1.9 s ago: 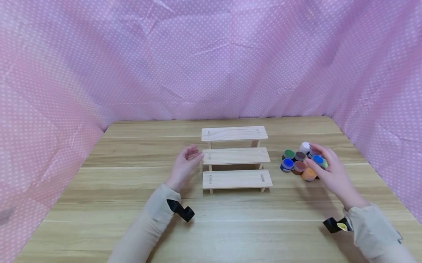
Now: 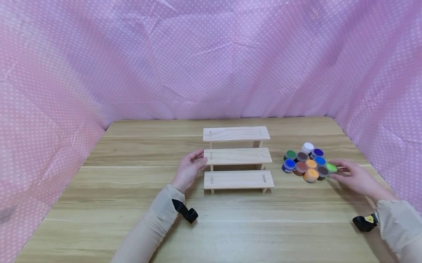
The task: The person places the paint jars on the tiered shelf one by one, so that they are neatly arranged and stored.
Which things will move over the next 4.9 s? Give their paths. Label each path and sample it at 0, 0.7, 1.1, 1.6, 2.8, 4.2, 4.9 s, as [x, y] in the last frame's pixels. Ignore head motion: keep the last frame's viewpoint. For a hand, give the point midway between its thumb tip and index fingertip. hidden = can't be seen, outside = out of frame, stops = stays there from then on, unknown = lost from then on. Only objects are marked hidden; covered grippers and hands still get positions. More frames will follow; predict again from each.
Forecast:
light green paint jar: [331, 169] [331, 169] [337, 166] [338, 155] [277, 142] [219, 129] [213, 129]
right hand: [330, 170] [330, 169] [339, 164] [336, 155] [277, 141] [216, 127] [208, 128]

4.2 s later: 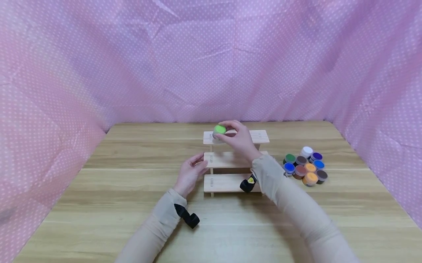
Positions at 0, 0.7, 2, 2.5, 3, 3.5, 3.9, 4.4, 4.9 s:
right hand: [216, 130] [209, 131] [212, 127] [224, 133] [235, 145] [252, 155] [270, 159] [288, 164] [310, 163]

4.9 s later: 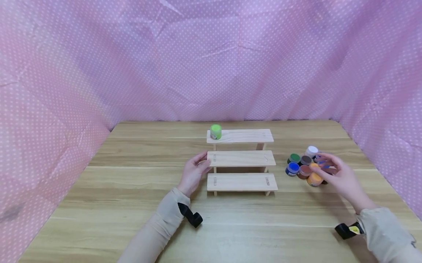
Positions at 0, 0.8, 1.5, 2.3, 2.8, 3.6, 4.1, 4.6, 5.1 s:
dark brown paint jar: [330, 172] [330, 172] [330, 172] [327, 178] [328, 178] [330, 179] [331, 178] [340, 170] [324, 157]
right hand: [315, 163] [326, 171] [325, 176] [325, 176] [326, 177] [331, 179] [332, 178] [339, 169] [328, 154]

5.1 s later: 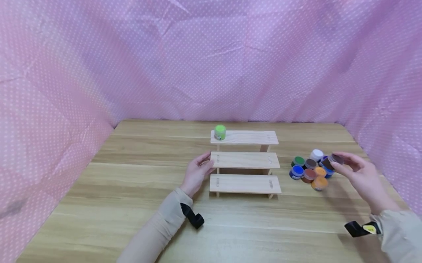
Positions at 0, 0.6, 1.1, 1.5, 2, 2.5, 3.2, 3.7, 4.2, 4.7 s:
dark brown paint jar: [332, 162] [293, 149] [272, 141] [256, 134] [243, 131] [234, 130] stops
right hand: [334, 158] [293, 145] [271, 137] [254, 131] [240, 129] [231, 128] stops

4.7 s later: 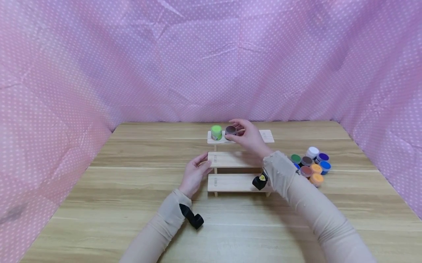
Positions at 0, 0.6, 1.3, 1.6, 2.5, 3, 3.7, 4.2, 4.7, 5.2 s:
right hand: [227, 129] [238, 133] [249, 147] [253, 154] [284, 162] [307, 165] [329, 165] [329, 166] [325, 167] [324, 168]

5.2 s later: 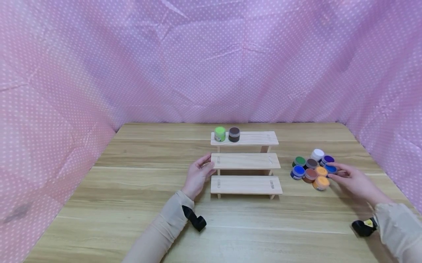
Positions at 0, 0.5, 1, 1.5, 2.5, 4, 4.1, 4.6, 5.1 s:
sky blue paint jar: [330, 171] [330, 171] [333, 174] [339, 177] [346, 174] [302, 158] [298, 156] [288, 152] [279, 144]
right hand: [329, 171] [328, 169] [332, 172] [340, 176] [344, 173] [301, 155] [297, 154] [287, 149] [278, 142]

